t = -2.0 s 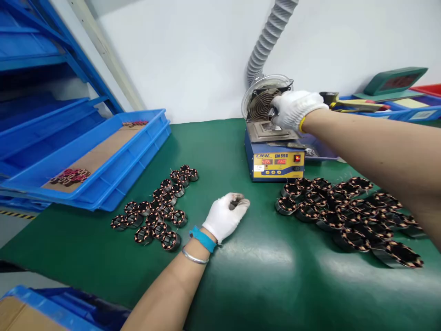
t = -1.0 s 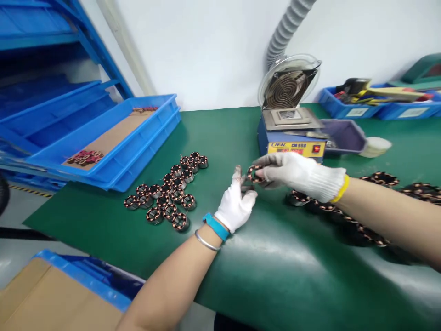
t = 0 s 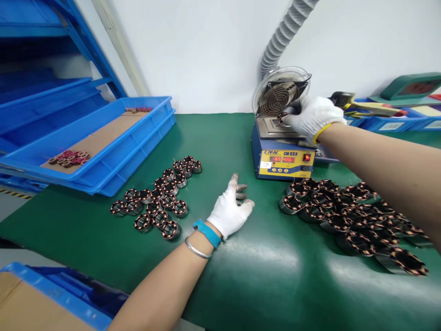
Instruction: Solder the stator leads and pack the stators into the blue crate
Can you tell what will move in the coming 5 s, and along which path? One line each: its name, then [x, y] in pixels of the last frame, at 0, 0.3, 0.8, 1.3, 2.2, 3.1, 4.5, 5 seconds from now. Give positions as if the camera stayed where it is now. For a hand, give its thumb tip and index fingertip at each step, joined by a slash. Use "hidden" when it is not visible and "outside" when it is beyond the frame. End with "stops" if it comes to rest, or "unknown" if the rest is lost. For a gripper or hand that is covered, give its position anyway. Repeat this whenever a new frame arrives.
copper-wound stator: [285, 118] [285, 116] hidden hidden [280, 190] stops
copper-wound stator: [180, 181] [180, 181] [180, 181] [169, 179] [248, 198] [255, 204] [261, 198] [292, 149]
left hand: [251, 202]/[236, 174] [252, 201]/[237, 174] [250, 197]/[234, 171] [197, 181]/[184, 173] [244, 187]/[245, 192] [272, 216]/[253, 193] [256, 200]/[245, 209] [266, 211]/[255, 213]

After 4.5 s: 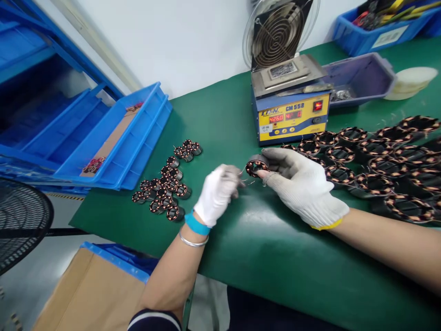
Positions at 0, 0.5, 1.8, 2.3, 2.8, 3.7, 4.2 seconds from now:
copper-wound stator: [257, 166] [281, 100] hidden [230, 161] [280, 54] [277, 62] [281, 57]
left hand: [241, 169]/[239, 180] [260, 179]/[252, 183] [257, 170]/[248, 157] [244, 170]/[228, 149] [268, 180]/[245, 151] stops
right hand: [256, 170]/[258, 152] [279, 105]/[287, 80] unknown

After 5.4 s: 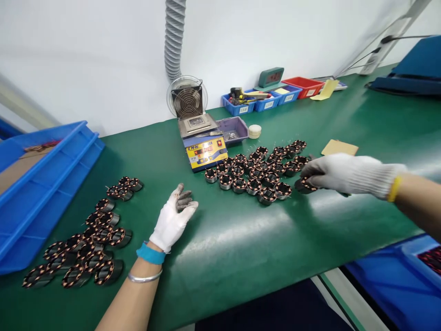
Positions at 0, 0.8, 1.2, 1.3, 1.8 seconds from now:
right hand: [304, 180]/[303, 181] [273, 196]/[277, 165] stops

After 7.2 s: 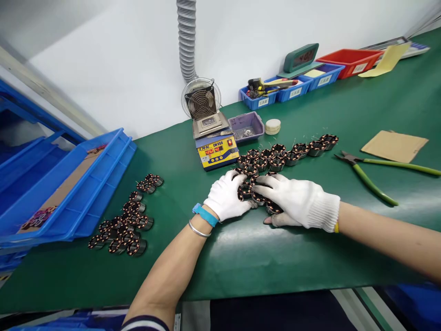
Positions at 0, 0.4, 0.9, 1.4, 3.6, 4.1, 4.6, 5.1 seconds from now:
bunch of copper-wound stators: [244, 187] [248, 183] [252, 181] [252, 177] hidden hidden hidden hidden
left hand: [256, 203]/[246, 175] [257, 200]/[251, 168] [253, 190]/[251, 175] [255, 189]/[254, 171] unknown
right hand: [266, 217]/[250, 188] [271, 218]/[263, 199] [270, 222]/[269, 202] [265, 228]/[269, 202] unknown

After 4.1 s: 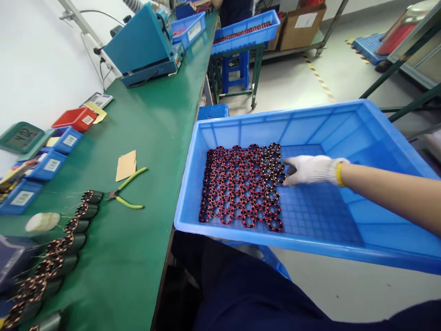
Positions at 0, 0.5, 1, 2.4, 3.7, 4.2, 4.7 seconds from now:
bunch of copper-wound stators: hidden hidden [313, 191] hidden [303, 219] hidden hidden
right hand: [284, 179]/[284, 166] [295, 131]/[299, 110] [327, 115]/[326, 84] unknown

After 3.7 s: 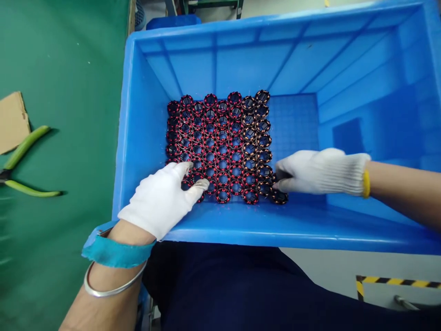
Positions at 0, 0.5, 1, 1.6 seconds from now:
left hand: [201, 179]/[189, 165] [166, 203]/[150, 158] outside outside

